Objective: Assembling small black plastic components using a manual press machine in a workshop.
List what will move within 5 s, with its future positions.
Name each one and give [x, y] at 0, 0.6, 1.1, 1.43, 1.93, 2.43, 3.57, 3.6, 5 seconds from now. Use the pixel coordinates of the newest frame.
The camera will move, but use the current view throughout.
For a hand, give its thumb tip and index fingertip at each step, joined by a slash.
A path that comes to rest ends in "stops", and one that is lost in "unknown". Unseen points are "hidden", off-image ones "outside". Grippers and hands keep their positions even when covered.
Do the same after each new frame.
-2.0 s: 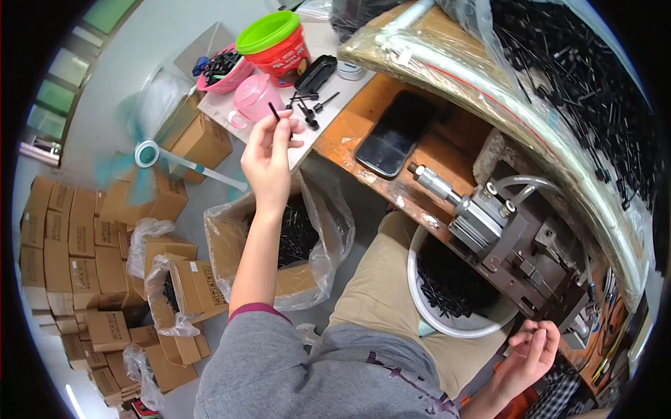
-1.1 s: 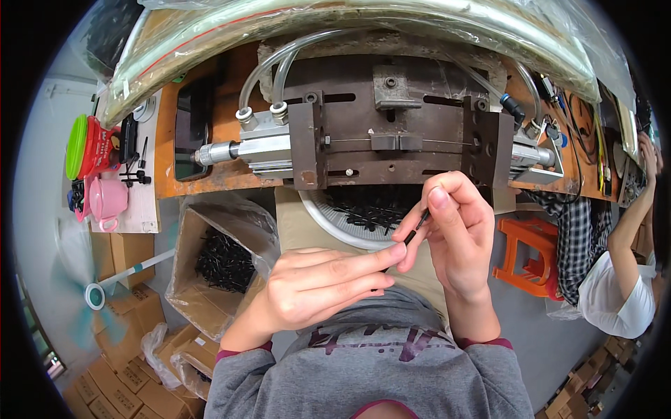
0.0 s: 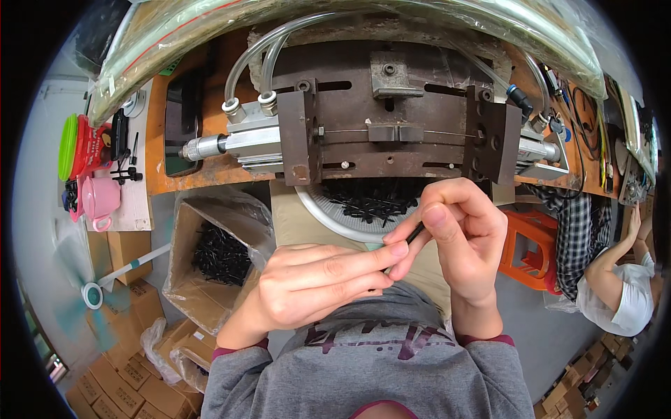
black mascara wand: [409, 238] [421, 212] [399, 143] [400, 138] [400, 157] [402, 142] [398, 139] [399, 138] hidden
black mascara wand: hidden hidden hidden outside outside [449, 8] [494, 155] [492, 158] [397, 140]
left hand: [378, 295]/[381, 276] [380, 277]/[388, 258] [393, 198]/[400, 176] [392, 199]/[399, 180] [405, 227]/[405, 203] [437, 201]/[420, 155] [392, 199]/[396, 179] [393, 198]/[396, 178] outside
right hand: [433, 204]/[416, 209] [412, 216]/[406, 216] [451, 208]/[446, 200] [493, 113]/[493, 98] outside [465, 63]/[466, 29] [449, 216]/[482, 187] [446, 215]/[476, 190] [397, 202]/[400, 185]

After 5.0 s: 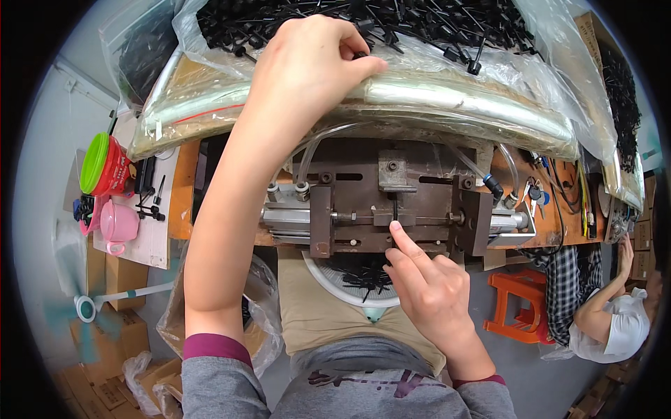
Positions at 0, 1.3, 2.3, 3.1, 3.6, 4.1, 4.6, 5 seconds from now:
black mascara wand: [359, 56] [397, 220] hidden hidden hidden hidden hidden hidden
black mascara wand: hidden [420, 72] [399, 223] [394, 224] hidden hidden hidden hidden
black mascara wand: hidden hidden hidden [297, 58] [390, 226] [397, 220] [368, 235] [368, 247]
black mascara wand: hidden hidden hidden [439, 49] [439, 49] [430, 53] [416, 233] [396, 223]
left hand: [365, 62]/[353, 51] [389, 269]/[395, 253] [289, 91]/[271, 73] [302, 63]/[304, 51] [379, 285]/[386, 262] [389, 267]/[395, 251] [367, 282]/[369, 268] [368, 292]/[367, 276]
right hand: [393, 271]/[396, 258] [426, 89]/[429, 76] [405, 268]/[402, 255] [397, 262]/[407, 248] [466, 66]/[476, 50] [446, 68]/[457, 60] [416, 277]/[417, 259] [402, 273]/[401, 255]

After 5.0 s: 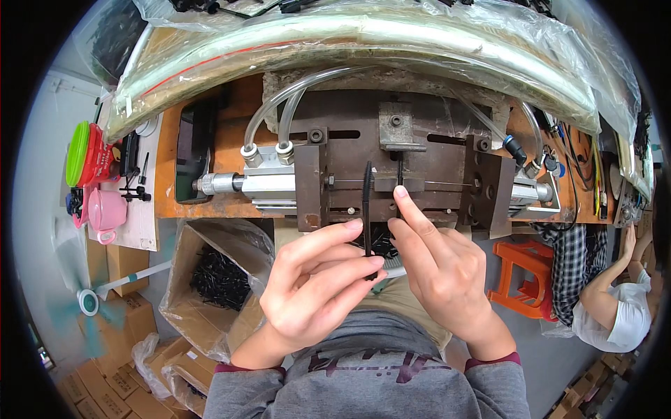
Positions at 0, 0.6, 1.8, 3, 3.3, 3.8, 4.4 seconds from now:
black mascara wand: [367, 218] [413, 252] [429, 270] [116, 254] [125, 224] [127, 217] [129, 208]
left hand: [369, 271]/[367, 254] [382, 305]/[393, 288] [393, 329]/[399, 313] [128, 243]/[125, 237] [134, 216]/[130, 214] [113, 225]/[105, 220] outside
right hand: [407, 246]/[406, 226] [432, 229]/[417, 219] [460, 228]/[434, 230] [118, 38]/[131, 28] [220, 94]/[218, 57] outside [457, 13]/outside

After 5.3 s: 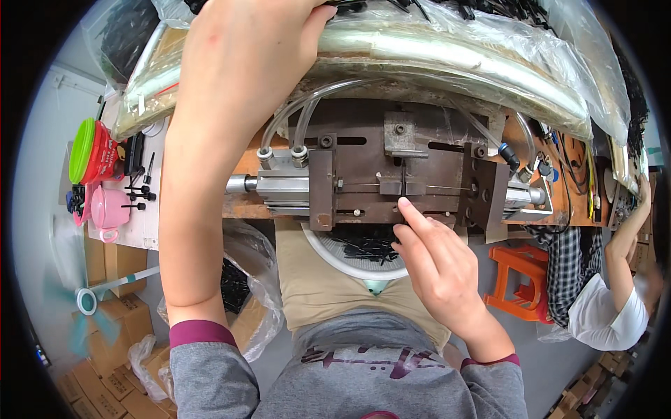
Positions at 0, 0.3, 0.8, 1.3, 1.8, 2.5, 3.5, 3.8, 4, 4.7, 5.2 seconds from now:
black mascara wand: hidden [268, 22] [406, 230] [418, 207] [403, 193] hidden hidden hidden hidden hidden hidden
black mascara wand: hidden hidden [375, 218] [310, 200] [326, 190] [402, 208] [409, 199] [409, 192] [404, 195] [404, 191] hidden
black mascara wand: hidden hidden hidden hidden hidden hidden hidden hidden [450, 15] [468, 184] [418, 245]
black mascara wand: hidden hidden hidden hidden hidden hidden hidden hidden [460, 28] [488, 192] [471, 216]
black mascara wand: hidden hidden hidden hidden hidden hidden hidden [469, 6] [491, 13] [527, 168] [501, 201]
left hand: [334, 5]/outside outside [358, 233]/[375, 208] [310, 222]/[320, 195] [338, 252]/[316, 155] [395, 269]/[394, 245] [404, 245]/[402, 230] [402, 240]/[402, 225] [401, 241]/[401, 227] [399, 247]/[401, 223] [399, 290]/[405, 262]
right hand: [406, 250]/[408, 228] [403, 244]/[405, 228] [401, 278]/[412, 232] [404, 259]/[419, 240] [403, 240]/[403, 223] outside [448, 28]/[436, 2] [469, 22]/[466, 6] [477, 22]/[479, 11] [516, 169]/[515, 148] [493, 206]/[491, 188]

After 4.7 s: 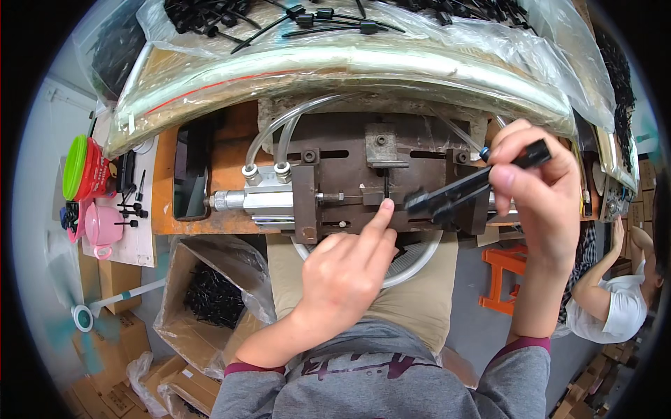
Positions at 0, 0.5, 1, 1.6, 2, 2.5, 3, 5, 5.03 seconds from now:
black mascara wand: [446, 191] [400, 253] [386, 202] [385, 208] hidden hidden hidden hidden hidden
black mascara wand: [467, 197] [453, 221] [455, 229] [443, 261] [388, 209] [386, 201] [376, 242] hidden hidden
black mascara wand: [505, 170] [483, 204] [491, 216] [461, 240] [498, 213] [455, 232] [399, 219] hidden hidden
black mascara wand: hidden hidden hidden hidden hidden hidden hidden [420, 39] [441, 74]
left hand: [385, 256]/[386, 232] [386, 298]/[390, 270] [381, 253]/[386, 235] [409, 301]/[424, 269] [384, 266]/[389, 246] [378, 254]/[383, 235] [376, 295]/[379, 276] [368, 66]/[402, 32] [381, 101]/[422, 64]
right hand: [493, 172]/[491, 151] [474, 210]/[472, 192] [481, 218]/[484, 200] [454, 244]/[455, 228] [489, 223]/[482, 190] [432, 278]/[448, 246] [406, 266]/[405, 246] [385, 291]/[387, 247] [390, 287]/[393, 237]

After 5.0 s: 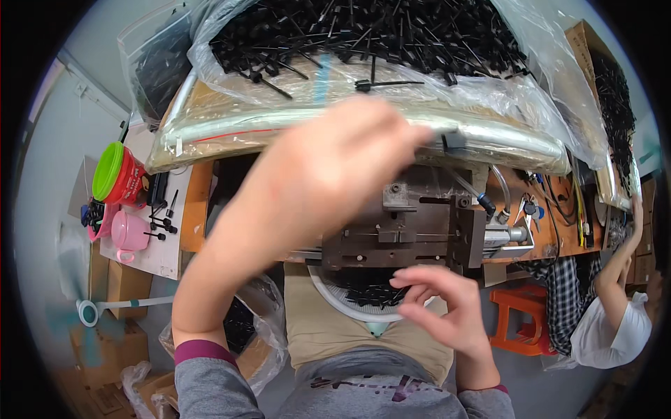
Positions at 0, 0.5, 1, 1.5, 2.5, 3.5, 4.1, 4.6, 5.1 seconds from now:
black mascara wand: [438, 139] [421, 290] [395, 240] [396, 240] hidden hidden hidden hidden hidden
black mascara wand: hidden hidden [320, 258] [270, 260] [397, 241] hidden hidden hidden hidden
black mascara wand: hidden hidden [329, 309] [340, 282] [322, 288] [387, 243] [398, 238] [397, 238] [398, 266]
bunch of black mascara wands: hidden hidden hidden hidden hidden [449, 54] [421, 75] [439, 78] [447, 79]
left hand: [394, 161]/[425, 132] [378, 301]/[401, 265] [345, 279]/[334, 231] [289, 240]/[319, 245] [361, 309]/[366, 258] [385, 292]/[387, 275] [391, 284]/[394, 271] [391, 284]/[393, 269] [388, 318]/[390, 302]
right hand: [396, 312]/[401, 269] [439, 313]/[426, 274] [398, 283]/[395, 266] [400, 283]/[395, 264] [402, 289]/[400, 270] [467, 70]/[444, 28] [430, 85]/[414, 59] [455, 78]/[447, 60] [486, 78]/[472, 67]

